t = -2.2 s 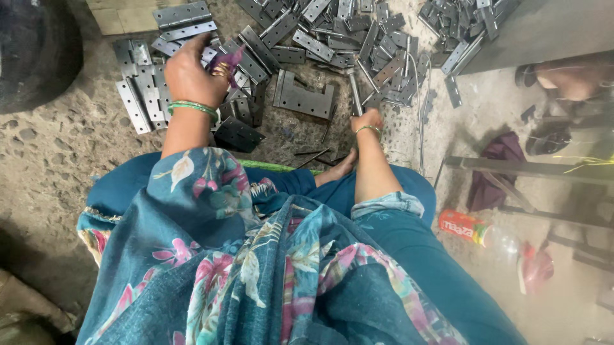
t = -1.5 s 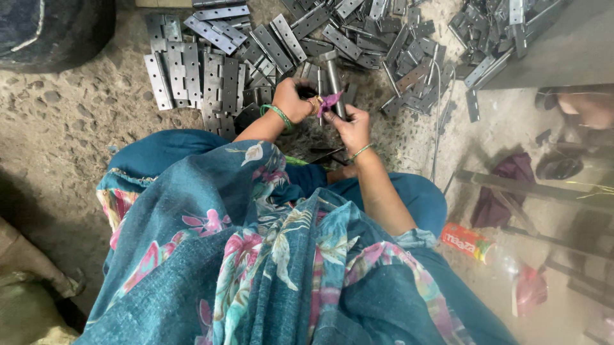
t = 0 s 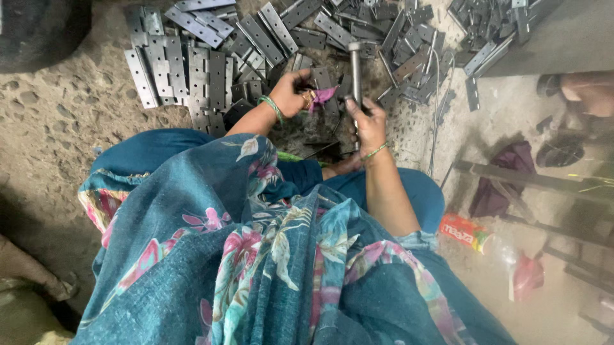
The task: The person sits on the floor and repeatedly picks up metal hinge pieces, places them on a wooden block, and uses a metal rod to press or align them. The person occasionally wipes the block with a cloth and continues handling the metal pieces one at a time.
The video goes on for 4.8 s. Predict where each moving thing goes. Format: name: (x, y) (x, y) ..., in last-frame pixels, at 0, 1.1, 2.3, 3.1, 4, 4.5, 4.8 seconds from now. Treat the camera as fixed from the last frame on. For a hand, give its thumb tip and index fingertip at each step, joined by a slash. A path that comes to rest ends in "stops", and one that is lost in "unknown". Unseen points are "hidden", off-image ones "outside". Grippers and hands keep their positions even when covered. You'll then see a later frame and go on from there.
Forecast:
long steel bolt rod: (356, 79) (372, 82) (362, 83) stops
steel butt hinge: (317, 84) (301, 61) (253, 76) hidden hidden hidden hidden
left hand: (318, 94)/(321, 75) (290, 55)/(282, 51) (260, 88)/(226, 51) (287, 147)/(281, 111) (305, 135)/(304, 104) (293, 123)/(290, 98) (289, 122)/(284, 99)
right hand: (347, 103)/(349, 101) (362, 97)/(361, 101) (367, 83)/(378, 59) (399, 119)/(401, 108) (393, 126)/(401, 111) (382, 121)/(386, 111) (379, 111)/(379, 100)

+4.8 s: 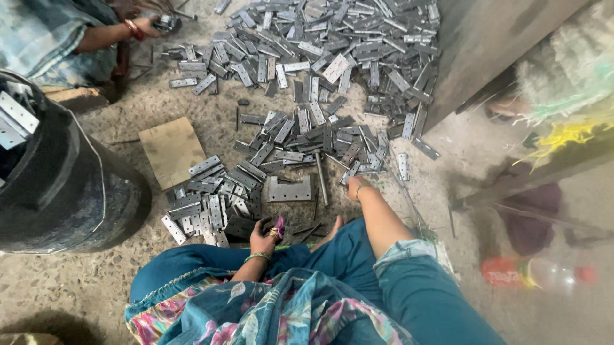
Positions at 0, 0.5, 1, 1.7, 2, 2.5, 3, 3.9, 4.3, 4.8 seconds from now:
left hand: (279, 227)/(271, 213) (274, 235)/(268, 221) (278, 236)/(273, 223) (289, 229)/(281, 220) (285, 228)/(282, 220) (285, 226)/(281, 220) (280, 214)/(268, 214) (254, 205)/(257, 211) (241, 209)/(243, 214) (229, 203)/(219, 205)
right hand: (346, 192)/(345, 185) (342, 194)/(340, 187) (339, 196)/(337, 187) (343, 196)/(344, 185) (343, 195)/(345, 184) (342, 195)/(344, 182) (346, 196)/(347, 185) (339, 205)/(339, 195) (297, 176)/(299, 157) (296, 160)/(293, 150)

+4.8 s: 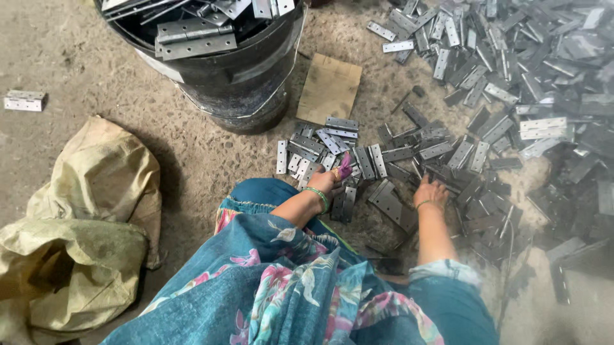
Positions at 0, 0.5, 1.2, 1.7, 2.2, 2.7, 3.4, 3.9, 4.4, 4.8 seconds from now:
steel butt hinge: hidden (430, 194) (400, 207) (384, 218) (366, 230) (370, 229) (366, 228) (368, 232) (418, 216) (407, 213)
left hand: (338, 173)/(326, 165) (350, 185)/(354, 174) (363, 193)/(358, 179) (380, 203)/(361, 192) (375, 212)/(359, 199) (374, 211)/(364, 201) (360, 214)/(366, 202) (359, 220)/(365, 212) (349, 203)/(358, 191) (348, 207)/(355, 197)
right hand: (422, 183)/(428, 171) (433, 205)/(428, 204) (403, 209)/(402, 214) (385, 216)/(387, 207) (394, 208)/(392, 204) (374, 204)/(372, 202) (378, 238)/(383, 227) (364, 243)/(379, 228) (427, 232)/(434, 225) (415, 224)/(419, 218)

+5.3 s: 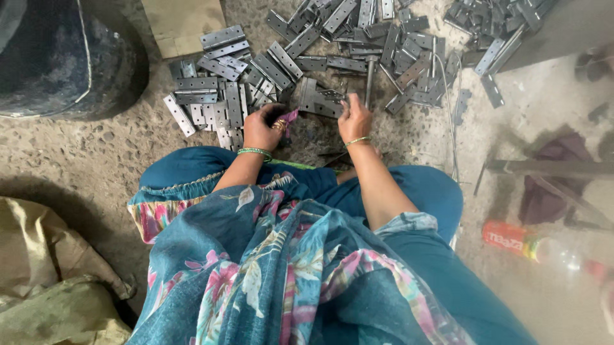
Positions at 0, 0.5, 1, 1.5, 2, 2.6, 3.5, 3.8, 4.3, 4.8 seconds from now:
steel butt hinge: (331, 97) (298, 114) (201, 101) (168, 112) stops
steel butt hinge: hidden hidden hidden hidden hidden (297, 133) (291, 124) (291, 128) (303, 134) (346, 93)
steel hinge leaf: (399, 101) (399, 101) (399, 101) (407, 94) (389, 118) stops
left hand: (283, 121)/(283, 106) (293, 132)/(288, 113) (218, 92)/(216, 94) (226, 90)/(224, 90) (251, 95)/(248, 88) (282, 119)/(287, 93) (294, 124)/(286, 112) (296, 127)/(282, 123) (298, 137)/(291, 126) (281, 120)/(276, 108)
right hand: (346, 101)/(348, 93) (313, 117)/(307, 103) (392, 100)/(408, 101) (382, 101)/(419, 89) (370, 111)/(383, 109) (294, 141)/(292, 123) (292, 147)/(304, 126) (290, 147)/(309, 128) (307, 145)/(311, 130) (348, 101)/(355, 98)

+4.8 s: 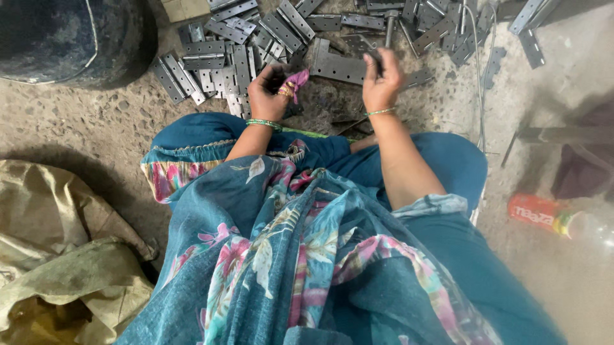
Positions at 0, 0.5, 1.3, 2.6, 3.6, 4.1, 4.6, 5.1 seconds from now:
steel butt hinge: (363, 48) (344, 54) (349, 50) (348, 53) (338, 54) (292, 51) (224, 48) (207, 54)
left hand: (294, 81)/(288, 68) (296, 80)/(291, 67) (296, 83)/(290, 72) (293, 86)/(290, 73) (297, 85)/(294, 68) (285, 72)/(284, 67) (256, 55)/(253, 49) (292, 69)/(288, 61)
right hand: (366, 57)/(373, 53) (352, 61)/(358, 60) (356, 57)/(364, 54) (352, 60)/(360, 59) (342, 61)/(349, 57) (379, 43)/(400, 35) (404, 68)/(424, 70) (427, 53)/(420, 58)

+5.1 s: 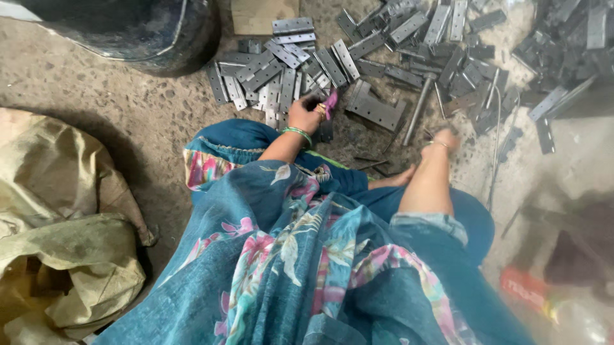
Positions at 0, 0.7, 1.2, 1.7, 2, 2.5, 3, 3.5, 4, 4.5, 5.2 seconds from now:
long steel bolt rod: (417, 111) (417, 111) (417, 111) (417, 111) (417, 111) (417, 111) (417, 111) (417, 111) (417, 111) (417, 111) (424, 127)
steel butt hinge: hidden (385, 82) (382, 107) (388, 96) (362, 104) (341, 125) (334, 138) (346, 141) (338, 146) (375, 129) (364, 127)
left hand: (328, 104)/(326, 96) (329, 97)/(328, 89) (328, 103)/(327, 94) (334, 106)/(333, 96) (340, 110)/(336, 91) (335, 111)/(332, 101) (330, 119)/(328, 108) (336, 128)/(335, 119) (333, 132)/(337, 121) (351, 150)/(364, 130) (350, 139)/(357, 124)
right hand: (451, 121)/(443, 123) (386, 93)/(388, 86) (384, 104)/(378, 114) (387, 106)/(383, 108) (364, 110)/(363, 117) (341, 131)/(342, 132) (342, 140)/(342, 134) (358, 138)/(352, 135) (353, 147)/(344, 144) (377, 128)/(368, 128) (407, 149)/(424, 147)

